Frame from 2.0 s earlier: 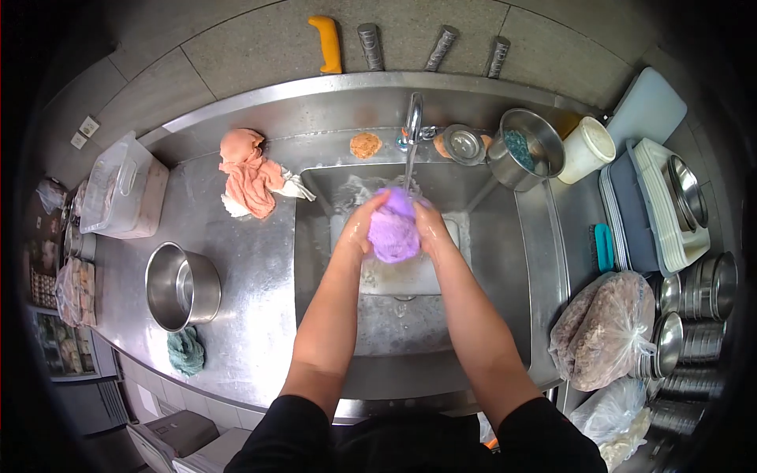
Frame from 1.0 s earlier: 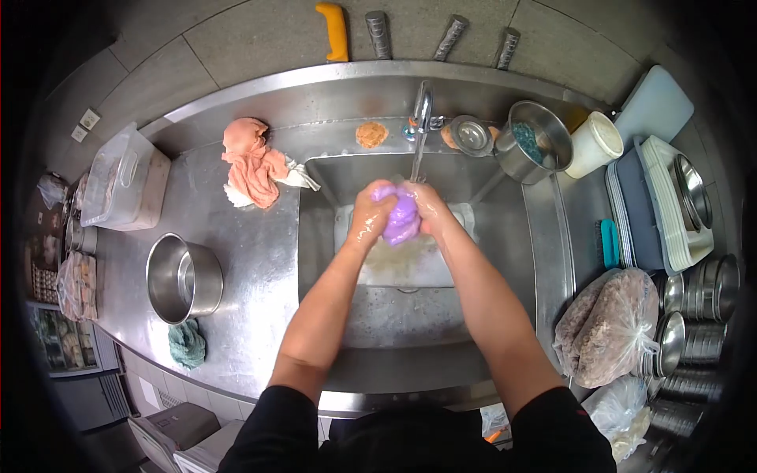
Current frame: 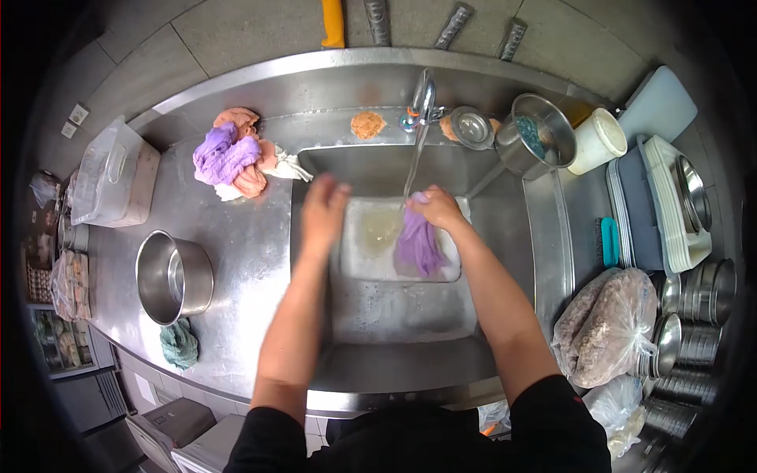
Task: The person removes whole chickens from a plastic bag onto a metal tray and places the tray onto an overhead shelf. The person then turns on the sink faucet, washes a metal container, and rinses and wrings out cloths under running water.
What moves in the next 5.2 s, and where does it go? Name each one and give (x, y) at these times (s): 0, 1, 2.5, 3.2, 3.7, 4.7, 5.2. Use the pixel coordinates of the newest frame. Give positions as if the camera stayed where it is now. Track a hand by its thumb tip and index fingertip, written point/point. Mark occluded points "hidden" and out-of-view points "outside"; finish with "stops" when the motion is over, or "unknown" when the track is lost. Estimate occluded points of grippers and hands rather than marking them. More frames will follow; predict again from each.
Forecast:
purple cloth: (419, 240) (405, 225) (397, 210) (391, 187) (378, 195) (380, 206) (389, 201)
left hand: (345, 189)/(327, 177) (418, 196)/(405, 200) (373, 155)/(392, 164) (380, 146)/(385, 143) (372, 175)/(389, 177) (382, 182)/(393, 190) (397, 194)/(409, 203)
right hand: (408, 203)/(420, 195) (432, 197)/(436, 179) (390, 172)/(397, 175) (398, 188)/(394, 180) (361, 178)/(377, 177) (381, 196)/(386, 196) (391, 185)/(394, 188)

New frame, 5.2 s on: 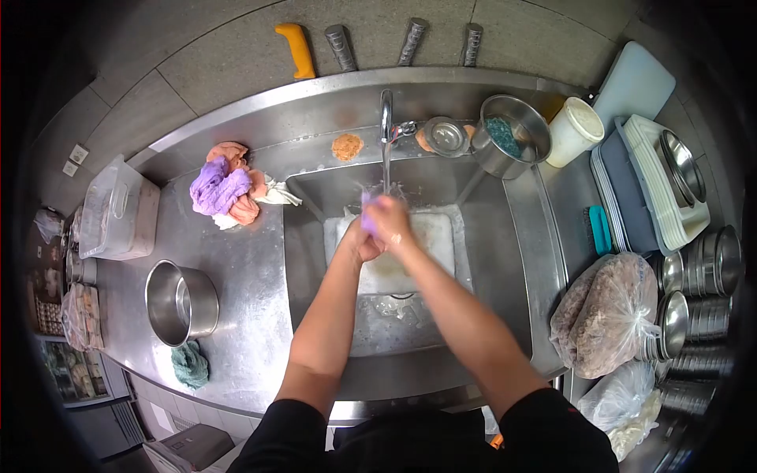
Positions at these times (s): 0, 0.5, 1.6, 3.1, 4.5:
purple cloth: (371, 216) (385, 225) (372, 217) (378, 228) (373, 222)
left hand: (379, 208)/(391, 216) (388, 205)/(392, 204) (367, 222)/(378, 218) (371, 214)/(383, 210) (366, 207)/(369, 200)
right hand: (369, 201)/(374, 204) (397, 215)/(404, 199) (355, 232)/(367, 222) (371, 217)/(382, 212) (389, 195)/(381, 197)

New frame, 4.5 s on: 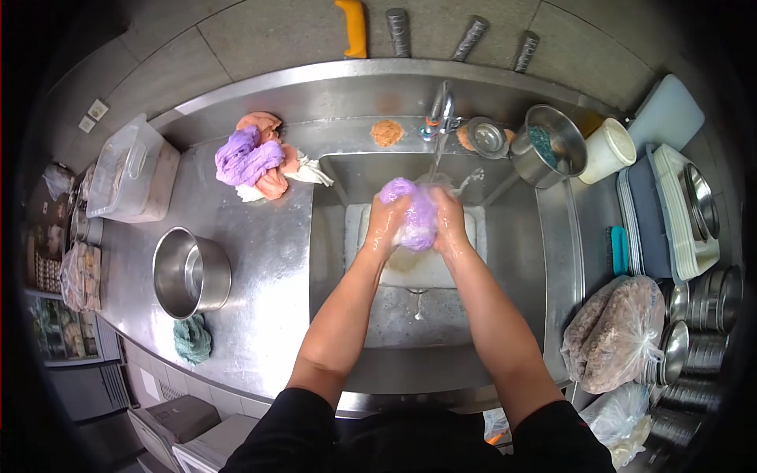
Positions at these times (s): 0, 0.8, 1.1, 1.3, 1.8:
purple cloth: (412, 213) (238, 215) stops
left hand: (406, 197)/(409, 189) (293, 239)/(258, 224) (296, 236)/(267, 223) (294, 236)/(266, 223) (290, 237)/(265, 225)
right hand: (431, 188)/(422, 189) (391, 251)/(398, 234) (417, 274)/(416, 268) (458, 253)/(462, 246) (472, 263)/(475, 258)

